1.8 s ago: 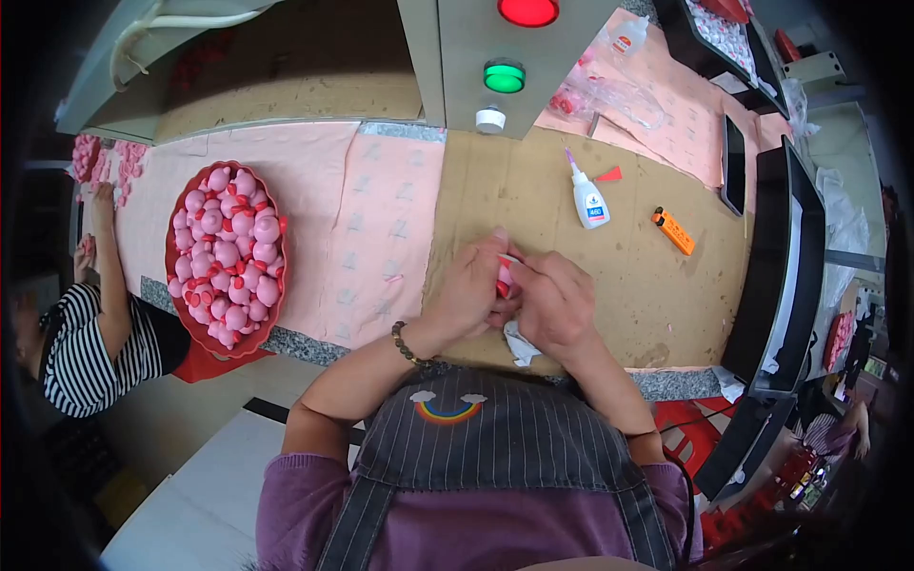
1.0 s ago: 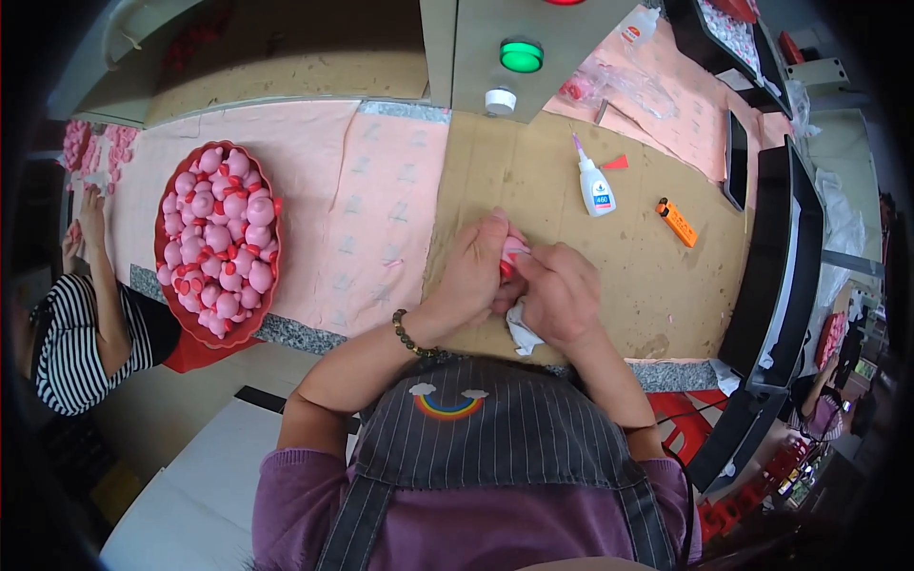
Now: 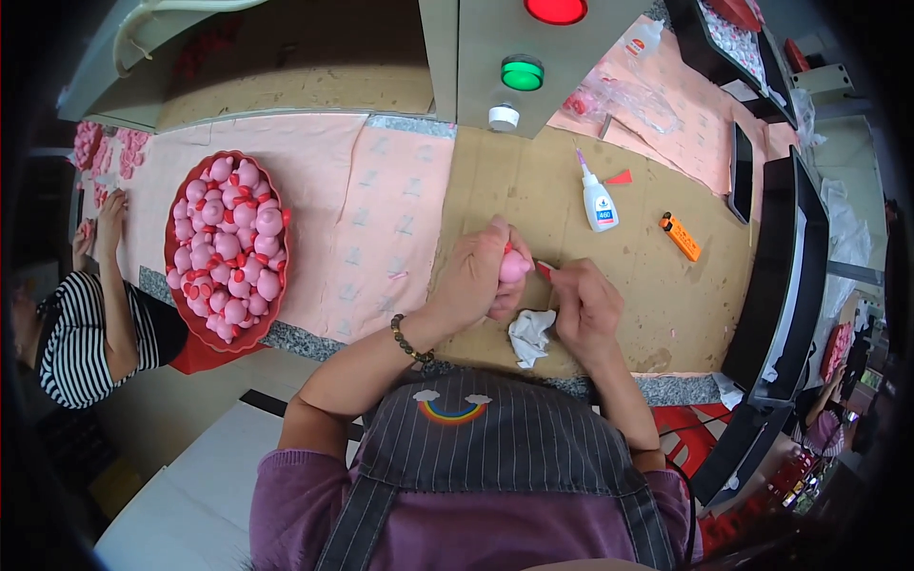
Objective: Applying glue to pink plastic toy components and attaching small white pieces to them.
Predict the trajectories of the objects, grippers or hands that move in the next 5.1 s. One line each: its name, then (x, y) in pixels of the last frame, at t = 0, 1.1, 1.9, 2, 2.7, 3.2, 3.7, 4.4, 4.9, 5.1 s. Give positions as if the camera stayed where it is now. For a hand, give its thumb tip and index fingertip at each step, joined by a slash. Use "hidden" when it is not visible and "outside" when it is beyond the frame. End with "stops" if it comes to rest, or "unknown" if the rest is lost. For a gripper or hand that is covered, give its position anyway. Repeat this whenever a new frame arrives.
pink toy figure with red trim: (514, 264) (493, 239) (500, 248) (498, 249) (511, 226) (512, 222) (512, 222) (343, 198) hidden hidden
small red plastic scraper: (544, 270) (547, 255) (525, 243) (503, 236) (540, 239) (535, 241) (534, 242) (540, 236) (521, 259) (491, 277)
left hand: (500, 212)/(525, 261) (495, 206)/(503, 244) (499, 215)/(510, 254) (504, 214)/(508, 252) (534, 247)/(539, 201) (527, 249)/(521, 217) (529, 247)/(512, 218) (374, 201)/(345, 172) (295, 172)/(265, 147) (378, 58)/(371, 48)
right hand: (562, 275)/(559, 271) (562, 262)/(559, 259) (553, 254)/(546, 250) (528, 241)/(519, 242) (557, 240)/(554, 242) (551, 242)/(548, 244) (552, 245)/(548, 245) (559, 235)/(557, 237) (544, 260)/(542, 258) (516, 277)/(513, 278)

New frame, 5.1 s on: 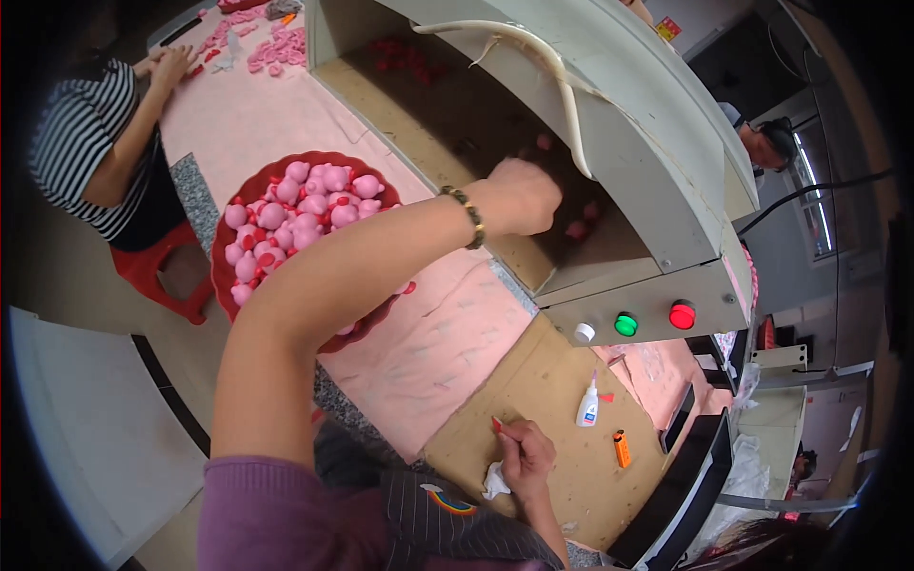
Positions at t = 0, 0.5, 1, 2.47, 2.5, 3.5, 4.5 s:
pink toy figure with red trim: (576, 228) (558, 272) (533, 327) (554, 420) (554, 417) (556, 417) (552, 426)
small red plastic scraper: (497, 425) (495, 421) (509, 423) (521, 438) stops
left hand: (528, 229)/(524, 214) (580, 214)/(593, 204) (516, 325)/(528, 296) (540, 430)/(558, 405) (540, 430)/(559, 406) (547, 398)/(547, 412) (544, 442)/(558, 418)
right hand: (507, 433)/(507, 433) (500, 432)/(501, 433) (509, 426)/(509, 426) (536, 430)/(563, 419) (535, 431)/(565, 420) (538, 426)/(560, 406) (541, 429)/(567, 410)

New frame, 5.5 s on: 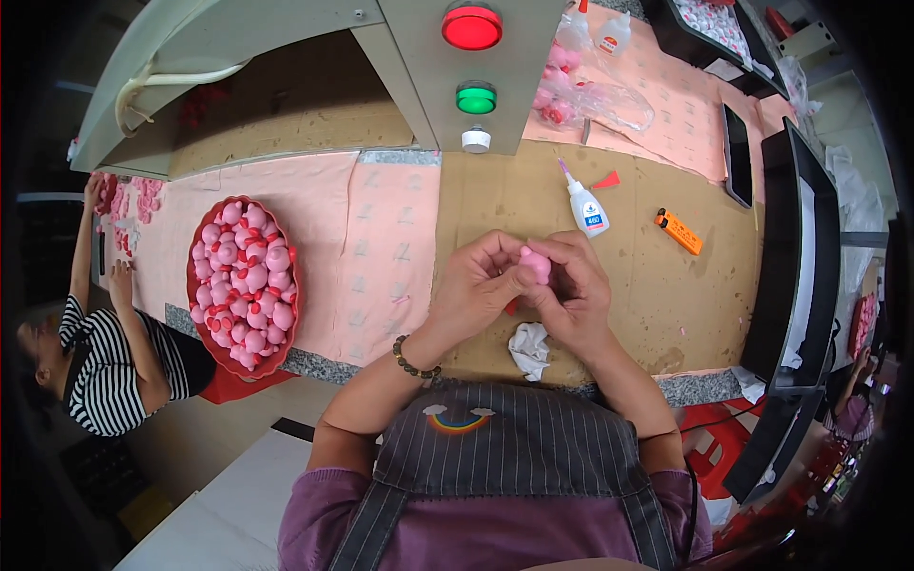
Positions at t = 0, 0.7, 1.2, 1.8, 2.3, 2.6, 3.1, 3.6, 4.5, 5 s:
pink toy figure with red trim: (534, 266) (544, 282) (533, 284) (522, 263) (511, 252) (508, 253) (514, 261) (516, 265) (519, 272) (520, 274)
white glue bottle with purple nozzle: (586, 207) (586, 207) (586, 207) (586, 207) (585, 206) (593, 218) (626, 254) (623, 261) (615, 266) (605, 270)
left hand: (535, 277)/(528, 261) (528, 290)/(536, 266) (533, 300)/(538, 267) (528, 282)/(532, 250) (520, 268)/(523, 248) (517, 267)/(518, 252) (522, 273)/(532, 249) (524, 279)/(531, 268) (524, 284)/(522, 273) (523, 287)/(525, 277)
right hand: (524, 284)/(534, 241) (540, 296)/(554, 265) (531, 308)/(553, 253) (568, 260)/(579, 231) (586, 217)/(596, 195) (587, 232)/(590, 213) (626, 271)/(627, 237) (620, 270)/(624, 244) (611, 271)/(620, 254) (597, 275)/(608, 259)

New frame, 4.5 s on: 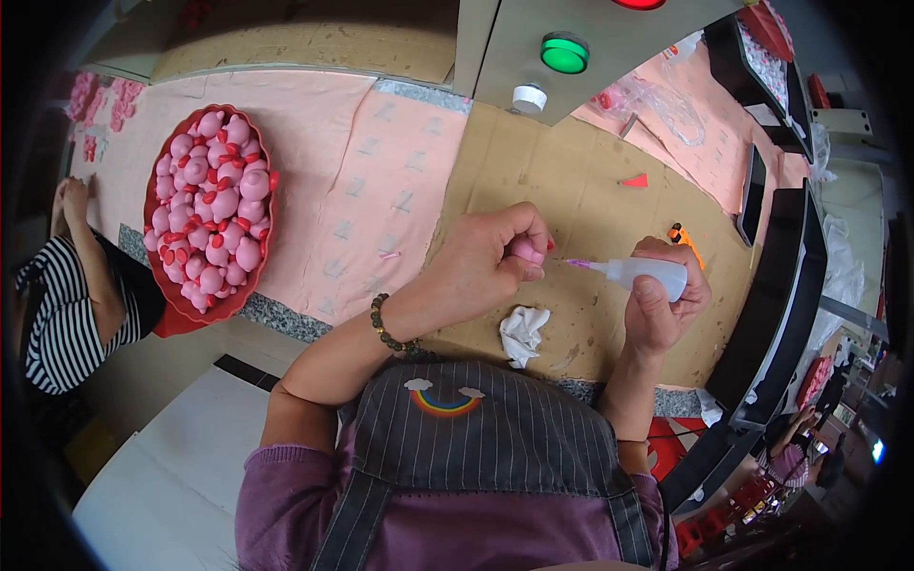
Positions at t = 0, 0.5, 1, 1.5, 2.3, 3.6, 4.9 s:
pink toy figure with red trim: (528, 250) (530, 253) (530, 252) (529, 254) (529, 253) (542, 257) (551, 271)
white glue bottle with purple nozzle: (646, 274) (634, 274) (629, 273) (626, 273) (631, 273) (630, 206) (630, 206)
crumpled white tissue: (523, 333) (523, 333) (523, 333) (523, 333) (523, 333) (569, 224) (595, 237)
left hand: (530, 265)/(533, 253) (529, 267)/(536, 258) (526, 265)/(540, 256) (525, 266)/(541, 258) (526, 266)/(536, 257) (540, 268)/(542, 241) (548, 277)/(558, 253)
right hand: (639, 277)/(646, 261) (622, 277)/(632, 262) (617, 275)/(629, 263) (612, 276)/(624, 262) (618, 279)/(629, 261) (563, 226)/(568, 212) (567, 278)/(563, 272)

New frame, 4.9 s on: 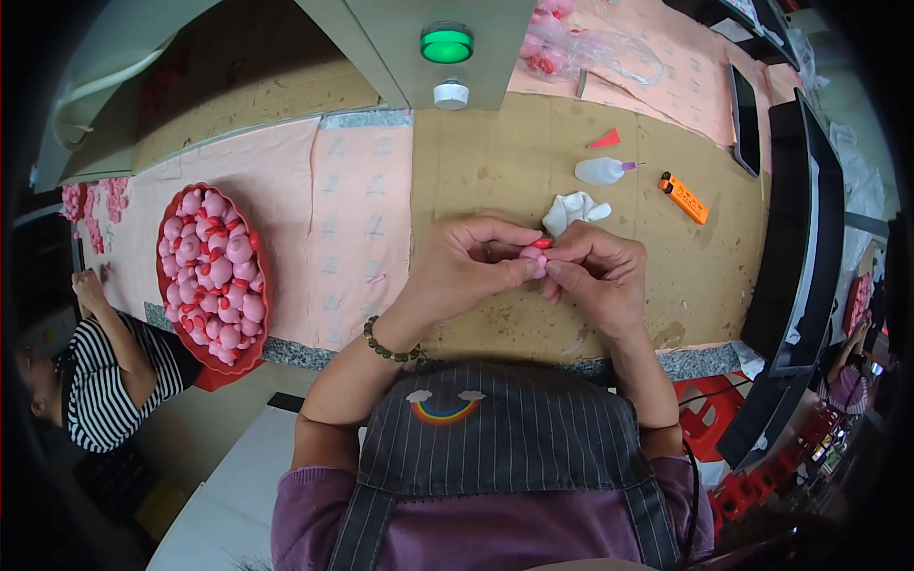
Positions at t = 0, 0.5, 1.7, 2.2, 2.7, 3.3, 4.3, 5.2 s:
left hand: (532, 266)/(538, 238) (529, 273)/(538, 245) (528, 273)/(535, 250) (528, 273)/(535, 250) (525, 274)/(535, 249) (527, 264)/(536, 238) (530, 269)/(537, 247) (513, 258)/(524, 225)
right hand: (553, 262)/(546, 257) (548, 266)/(546, 265) (546, 268)/(545, 268) (545, 270)/(544, 269) (545, 271)/(544, 269) (547, 258)/(543, 259) (543, 262)/(542, 267) (562, 243)/(560, 233)

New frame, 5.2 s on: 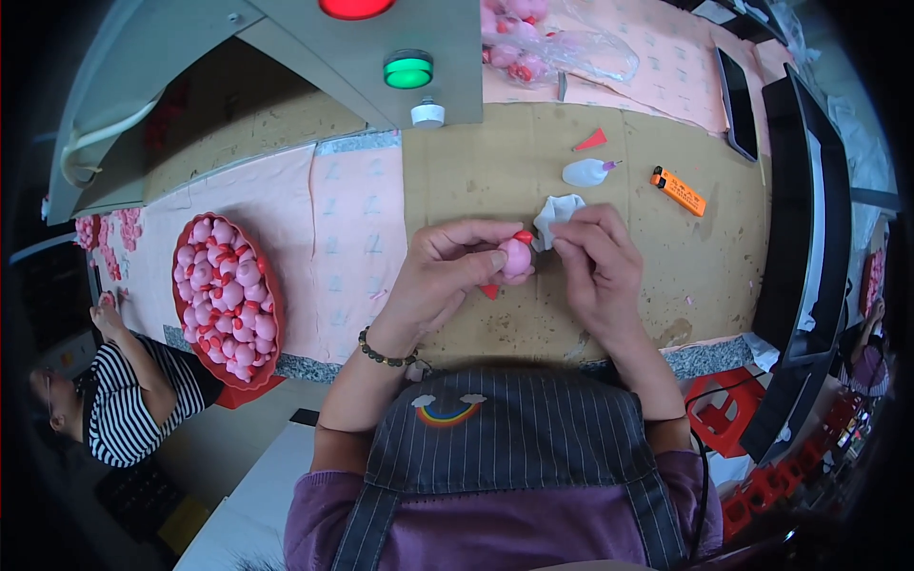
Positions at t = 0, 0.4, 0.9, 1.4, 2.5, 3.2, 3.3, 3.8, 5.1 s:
pink toy figure with red trim: (514, 256) (508, 267) (506, 282) (507, 284) (454, 239) (518, 276) (517, 274) (512, 278) (501, 278)
small red plastic scraper: (490, 290) hidden hidden hidden (485, 297) (523, 269) (540, 263) (514, 276) (497, 282)
crumpled white tissue: (557, 218) (512, 254) (513, 264) (495, 259) stops
left hand: (505, 267)/(515, 233) (513, 287)/(516, 246) (513, 302)/(513, 263) (511, 296)/(518, 263) (466, 272)/(452, 215) (523, 293)/(525, 261) (524, 293)/(528, 264) (522, 295)/(528, 265) (513, 293)/(519, 264)
right hand: (554, 248)/(551, 238) (528, 260)/(519, 254) (529, 257)/(519, 244) (533, 290)/(521, 271) (501, 300)/(496, 289) (541, 261)/(539, 260) (557, 258)/(555, 255) (532, 268)/(533, 269) (539, 274)/(533, 273)

